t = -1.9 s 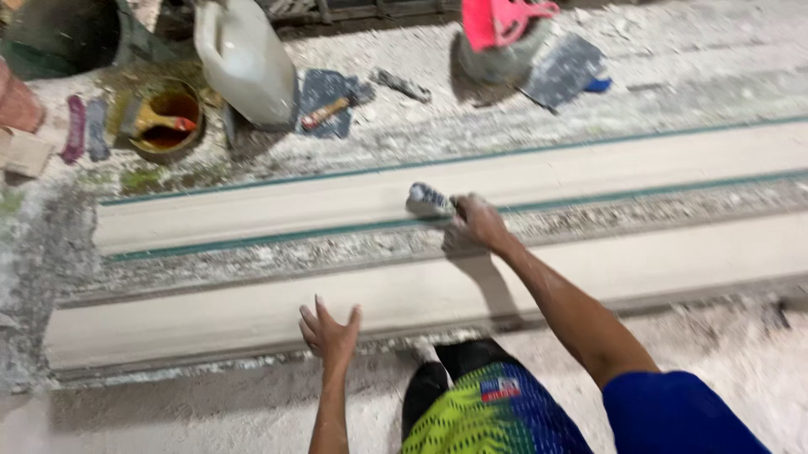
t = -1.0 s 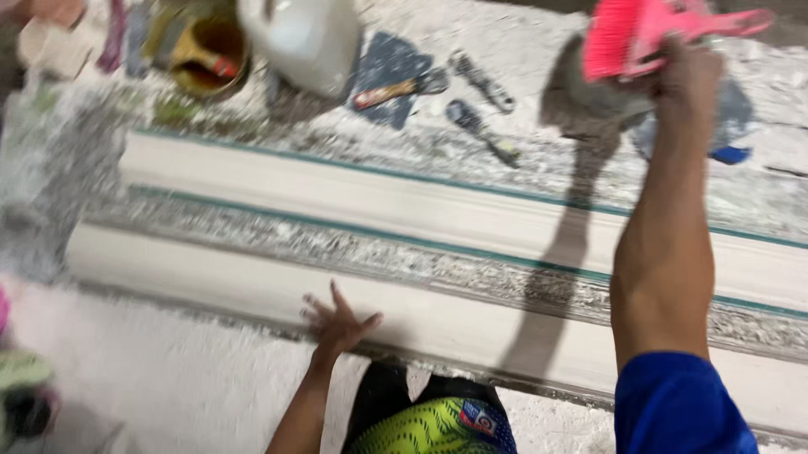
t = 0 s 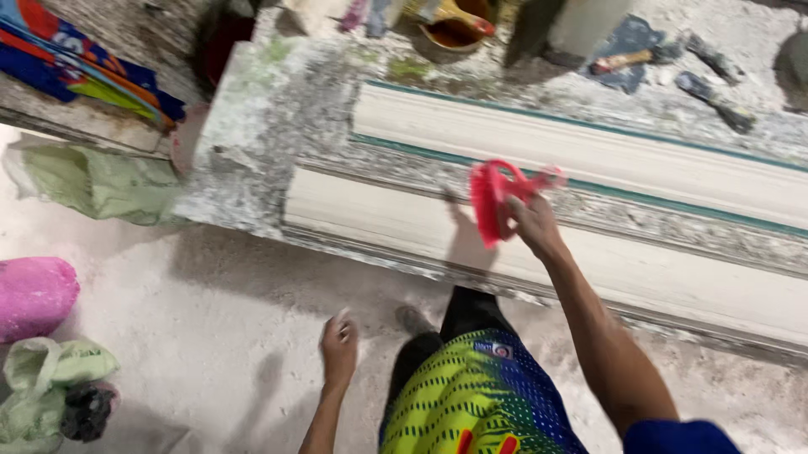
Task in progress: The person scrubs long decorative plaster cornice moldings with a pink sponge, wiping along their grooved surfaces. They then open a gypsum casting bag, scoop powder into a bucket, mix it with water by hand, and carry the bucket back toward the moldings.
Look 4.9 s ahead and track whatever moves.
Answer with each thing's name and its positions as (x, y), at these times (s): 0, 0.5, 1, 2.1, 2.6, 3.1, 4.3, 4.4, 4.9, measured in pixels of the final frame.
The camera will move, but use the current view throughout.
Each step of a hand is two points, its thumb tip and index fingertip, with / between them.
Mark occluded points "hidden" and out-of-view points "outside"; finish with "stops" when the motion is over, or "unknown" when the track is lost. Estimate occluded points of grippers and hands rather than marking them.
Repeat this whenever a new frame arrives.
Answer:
pink plastic hand brush: (502, 199) (343, 70) (306, 109) (262, 132) (215, 153) (226, 194) (382, 276) (311, 259) (486, 314)
left hand: (354, 324)/(347, 310) (263, 335)/(260, 331) (209, 279)/(208, 274) (190, 229)/(194, 222) (182, 237)/(180, 229) (193, 200)/(202, 197) (204, 212)/(207, 194) (221, 210)/(220, 197) (226, 218)/(218, 201)
right hand: (513, 198)/(504, 205) (346, 78)/(352, 67) (320, 143)/(321, 122) (270, 172)/(290, 143) (233, 191)/(240, 165) (233, 227)/(248, 205) (370, 275)/(382, 277) (290, 268)/(302, 267) (492, 325)/(492, 340)

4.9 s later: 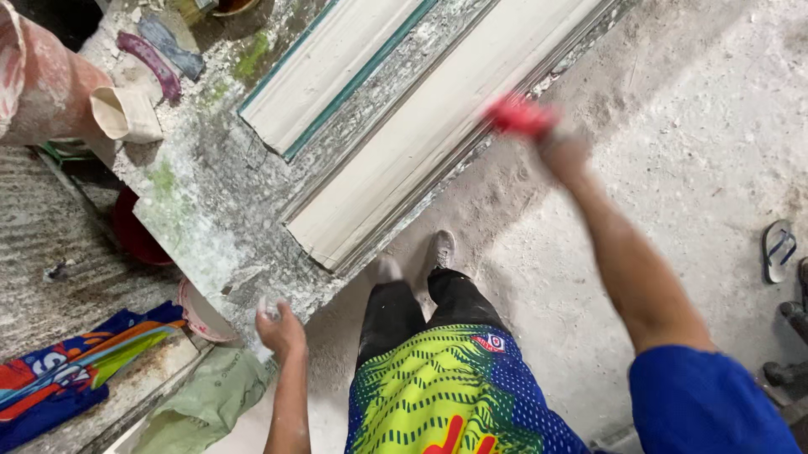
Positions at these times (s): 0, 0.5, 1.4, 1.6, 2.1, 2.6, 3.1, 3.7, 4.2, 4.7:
pink plastic hand brush: (520, 117) (378, 239) (376, 3) outside outside (372, 98) outside outside outside (333, 1)
left hand: (282, 303)/(263, 301) (318, 240)/(282, 237) (389, 249)/(341, 220) (388, 251)/(340, 226) (392, 200)/(338, 211) (379, 181)/(336, 202) (378, 174)/(337, 194) (372, 177)/(336, 199) (389, 164)/(346, 189) (510, 119)/(459, 105)
right hand: (534, 127)/(547, 136) (399, 251)/(390, 232) outside outside outside (377, 91)/(381, 81) outside outside outside (342, 4)/outside

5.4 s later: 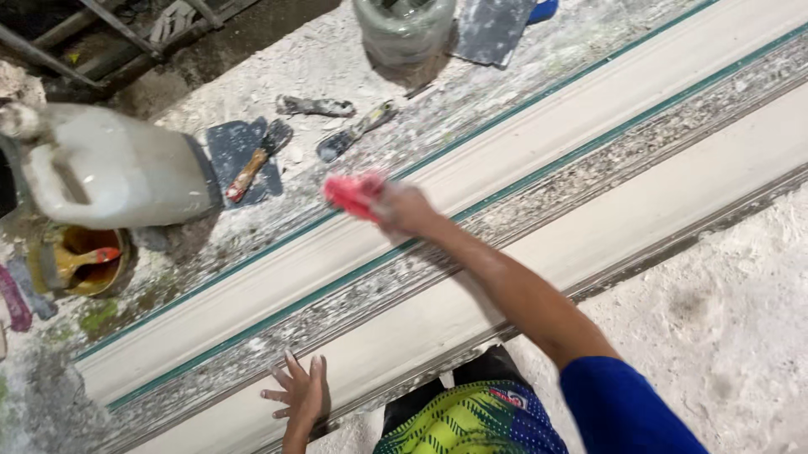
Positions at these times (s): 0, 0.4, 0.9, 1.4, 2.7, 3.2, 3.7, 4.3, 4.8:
pink plastic hand brush: (356, 195) (612, 57) (464, 224) (344, 264) (235, 195) (397, 161) (365, 317) (399, 375) (582, 262)
left hand: (321, 362)/(285, 357) (324, 360)/(287, 355) (324, 357)/(288, 355) (323, 351)/(292, 345) (329, 328)/(290, 325) (328, 330)/(295, 323) (316, 334)/(286, 330) (306, 341)/(276, 333) (353, 334)/(310, 335)
right hand: (382, 199)/(388, 190) (594, 59)/(607, 57) (477, 235)/(474, 231) (378, 276)/(367, 272) (241, 228)/(241, 211) (386, 156)/(385, 136) (385, 304)/(376, 292) (434, 364)/(424, 354) (600, 284)/(598, 265)

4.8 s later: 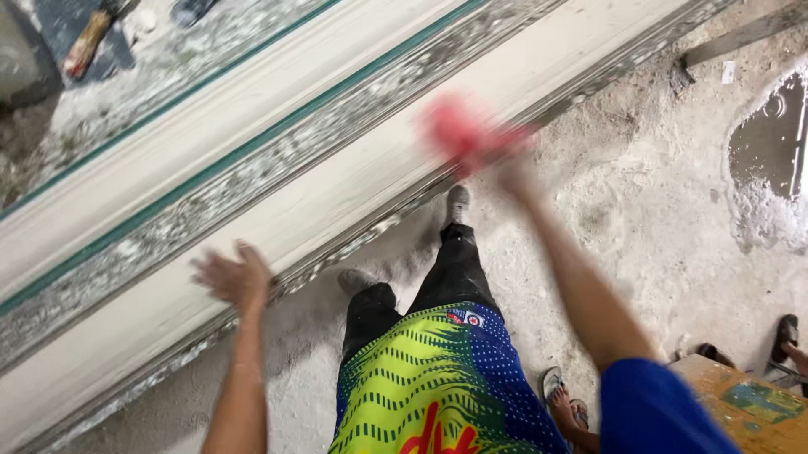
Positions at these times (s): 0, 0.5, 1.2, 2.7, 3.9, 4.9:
pink plastic hand brush: (465, 132) (705, 30) outside outside outside outside
left hand: (242, 233)/(196, 242) (399, 137)/(345, 137) (399, 144)/(345, 148) (418, 151)/(366, 158) (410, 129)/(354, 155) (412, 114)/(356, 137)
right hand: (482, 153)/(479, 134) (707, 30)/(711, 37) outside outside outside outside

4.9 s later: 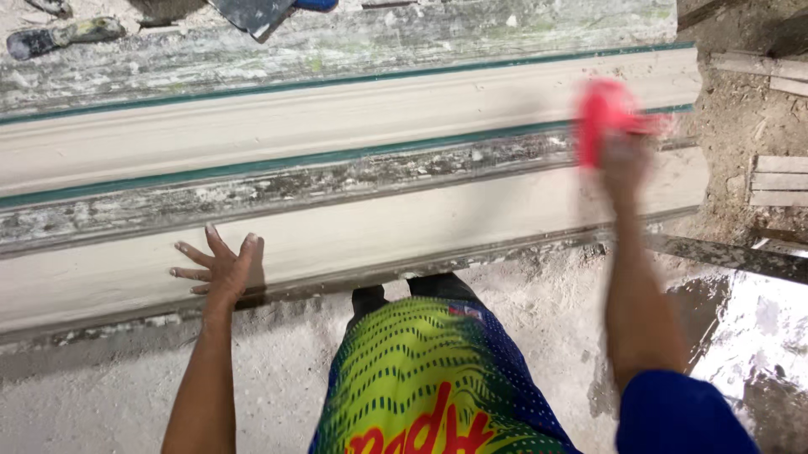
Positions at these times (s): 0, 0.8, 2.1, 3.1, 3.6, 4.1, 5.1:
pink plastic hand brush: (611, 119) (433, 225) (602, 139) (549, 168) (549, 180) (479, 134) (699, 25)
left hand: (258, 233)/(205, 224) (253, 232)/(206, 220) (430, 208)/(375, 194) (423, 212)/(371, 193) (423, 214)/(368, 193) (426, 207)/(372, 189) (430, 208)/(378, 194)
right hand: (603, 133)/(607, 135) (475, 231)/(469, 224) (601, 167)/(610, 159) (582, 181)/(567, 161) (581, 186)/(579, 182) (519, 142)/(515, 131) (698, 17)/outside

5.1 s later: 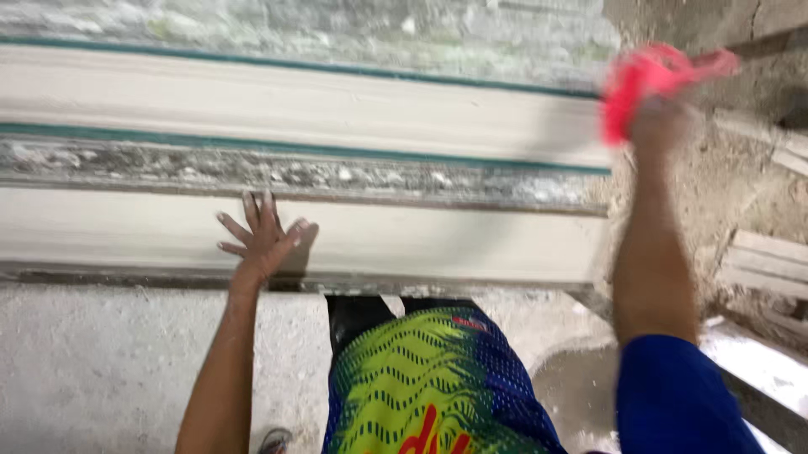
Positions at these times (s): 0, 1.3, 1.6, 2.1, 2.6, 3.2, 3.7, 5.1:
pink plastic hand brush: (650, 86) (566, 115) (698, 162) (655, 159) (671, 174) (570, 290) (501, 294) (213, 256)
left hand: (307, 225)/(265, 194) (301, 228)/(256, 196) (305, 227)/(257, 196) (301, 224)/(259, 190) (260, 274)/(253, 270) (284, 273)/(259, 254) (294, 282)/(275, 262) (179, 259)/(176, 241)
right hand: (650, 76)/(686, 46) (579, 132)/(594, 127) (685, 162)/(696, 164) (643, 159)/(640, 159) (664, 185)/(665, 185) (578, 309)/(583, 309) (528, 308)/(521, 301) (221, 261)/(232, 256)

